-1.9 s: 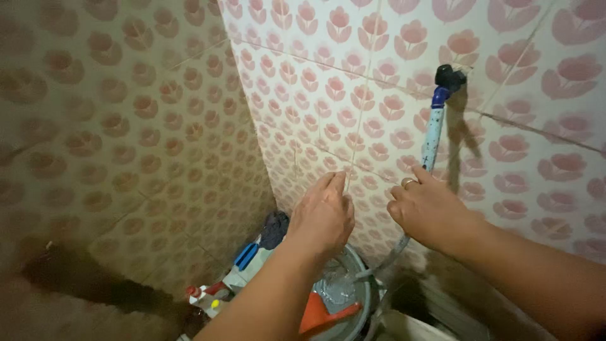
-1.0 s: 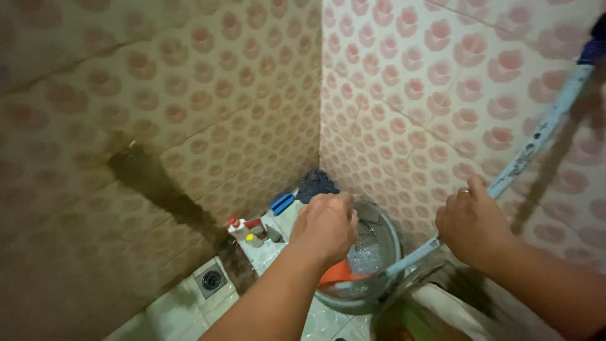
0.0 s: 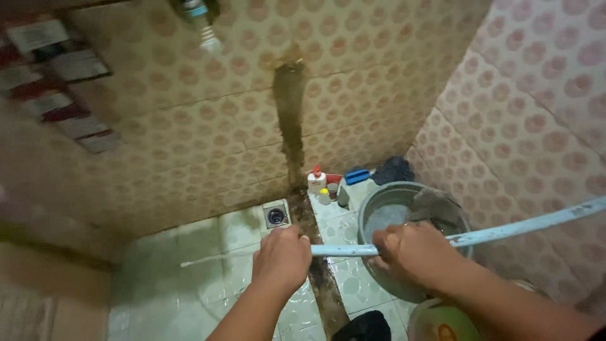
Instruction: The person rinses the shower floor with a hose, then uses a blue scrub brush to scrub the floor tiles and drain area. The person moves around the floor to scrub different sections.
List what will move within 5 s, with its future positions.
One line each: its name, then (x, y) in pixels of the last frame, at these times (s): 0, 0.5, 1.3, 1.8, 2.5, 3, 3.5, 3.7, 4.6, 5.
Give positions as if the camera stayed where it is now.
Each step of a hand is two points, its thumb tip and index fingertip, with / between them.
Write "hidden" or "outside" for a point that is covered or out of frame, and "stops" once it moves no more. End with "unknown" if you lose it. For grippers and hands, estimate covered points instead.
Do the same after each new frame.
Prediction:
light blue hose: (507, 231) (460, 218) (441, 216) (454, 212) (459, 214) (463, 213) (460, 216) (450, 221) hidden hidden
left hand: (305, 239)/(299, 243) (245, 262)/(249, 265) (267, 227)/(276, 228) (283, 232)/(291, 231) (285, 233)/(294, 236) (280, 235)/(286, 235) (257, 251)/(262, 248) (254, 269)/(258, 266) (259, 332)/(262, 322) outside
right hand: (371, 264)/(378, 248) (336, 238)/(312, 205) (293, 221)/(293, 201) (292, 215)/(277, 196) (288, 204)/(313, 214) (303, 213)/(317, 209) (309, 242)/(318, 233) (303, 256)/(316, 245) (286, 321)/(298, 305) outside

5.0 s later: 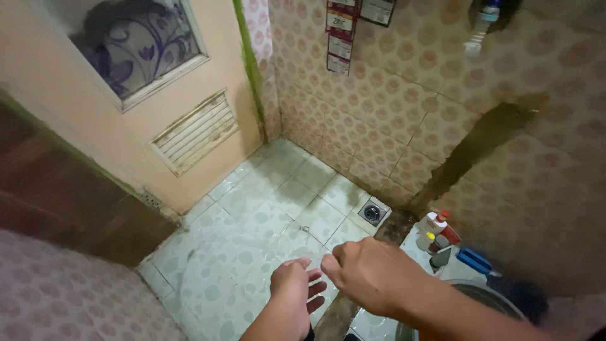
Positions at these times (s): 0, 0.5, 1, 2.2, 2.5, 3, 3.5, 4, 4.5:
light blue hose: hidden hidden hidden hidden hidden hidden (382, 249) (398, 269) (431, 289)
left hand: (303, 265)/(309, 261) (289, 285)/(293, 285) (293, 282)/(296, 282) (335, 234)/(334, 235) (339, 222)/(338, 223) (353, 224)/(358, 226) (401, 233)/(396, 230) (412, 230)/(403, 222) (423, 238)/(420, 234)
right hand: (328, 260)/(346, 274) (301, 301)/(320, 314) (327, 268)/(339, 273) (437, 174)/(446, 206) (407, 192)/(419, 215) (372, 236)/(379, 253) (399, 244)/(400, 245) (429, 279)/(428, 267) (471, 307)/(468, 289)

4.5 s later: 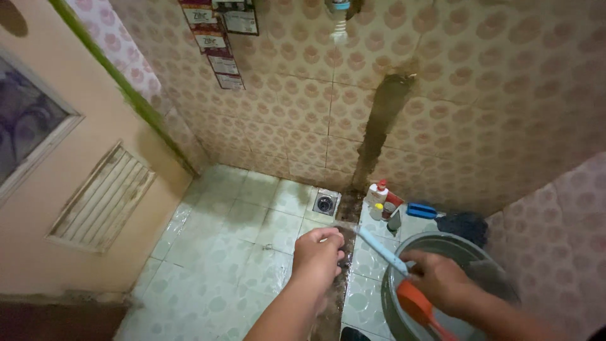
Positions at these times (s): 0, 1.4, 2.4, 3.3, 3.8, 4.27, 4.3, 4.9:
light blue hose: (390, 257) outside stops
left hand: (341, 239)/(340, 234) (426, 229)/(424, 257) outside outside outside outside outside outside
right hand: (407, 279)/(402, 261) (526, 282)/(527, 318) outside outside unknown

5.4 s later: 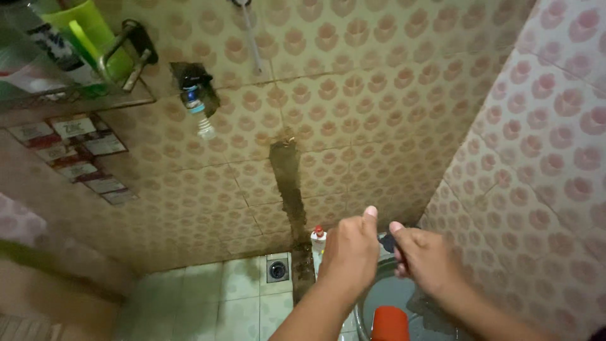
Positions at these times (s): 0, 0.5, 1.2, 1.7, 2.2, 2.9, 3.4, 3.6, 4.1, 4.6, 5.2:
left hand: (370, 207)/(369, 236) (303, 236)/(317, 241) (231, 226)/(234, 232) (224, 249)/(232, 245) (247, 246)/(253, 243) (281, 254)/(286, 254) (294, 273)/(299, 273) (302, 284)/(305, 284) (334, 297)/(337, 296) (353, 304)/(356, 306) (353, 301)/(356, 302)
right hand: (395, 227)/(397, 257) (332, 240)/(334, 232) (254, 248)/(261, 237) (256, 259)/(262, 249) (268, 257)/(277, 247) (295, 263)/(299, 261) (306, 288)/(308, 283) (322, 305)/(326, 298) (351, 307)/(356, 309) (361, 316)/(368, 311) (359, 317)/(364, 309)

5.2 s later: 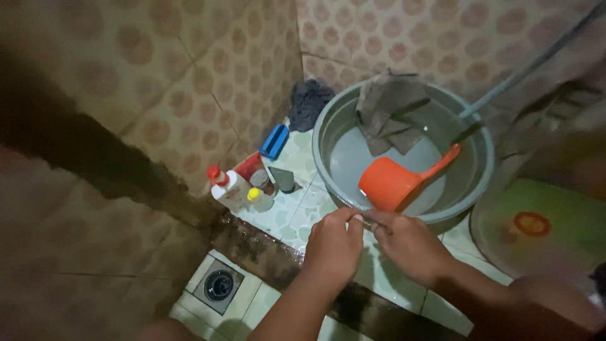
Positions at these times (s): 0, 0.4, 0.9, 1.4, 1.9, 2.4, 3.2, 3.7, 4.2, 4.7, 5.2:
blue scrub brush: (275, 141) (275, 141) (275, 141) (275, 141) (275, 141) (275, 141) (275, 141) (277, 125) (307, 114) (311, 112) (288, 126)
left hand: (357, 216)/(357, 216) (354, 226)/(353, 221) (358, 216)/(354, 213) (370, 212)/(364, 207) (354, 193)/(350, 188) (334, 167)/(330, 159) (298, 144)/(285, 137) (287, 138)/(279, 141) (316, 122)/(307, 118) (317, 127)/(308, 118) (281, 137)/(274, 134)
right hand: (377, 229)/(369, 215) (373, 228)/(368, 207) (388, 231)/(382, 220) (389, 225)/(374, 208) (399, 232)/(375, 199) (372, 206)/(375, 208) (372, 206)/(373, 201) (375, 205)/(374, 200) (374, 209)/(372, 194) (374, 202)/(373, 194) (372, 196)/(374, 191)

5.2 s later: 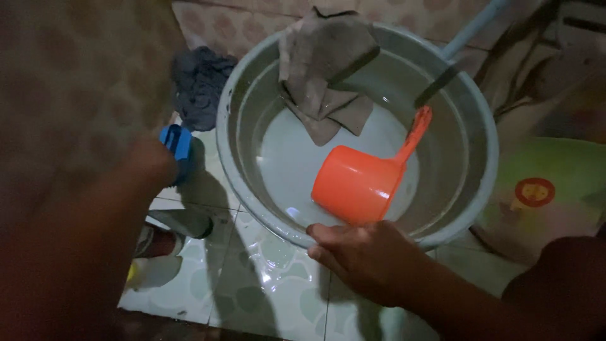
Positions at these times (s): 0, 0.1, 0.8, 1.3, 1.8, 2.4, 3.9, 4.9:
blue scrub brush: (176, 150) (174, 140) (207, 127) (239, 174) (235, 233) (208, 327) outside outside
left hand: (168, 169)/(157, 167) (165, 158)/(153, 154) (185, 173)/(204, 158) (225, 229)/(193, 196) (243, 304)/(213, 256) outside outside outside
right hand: (314, 256)/(317, 241) (310, 260)/(318, 244) (290, 264)/(305, 250) (298, 259)/(307, 239) (313, 258)/(302, 225) (322, 266)/(328, 243) outside outside

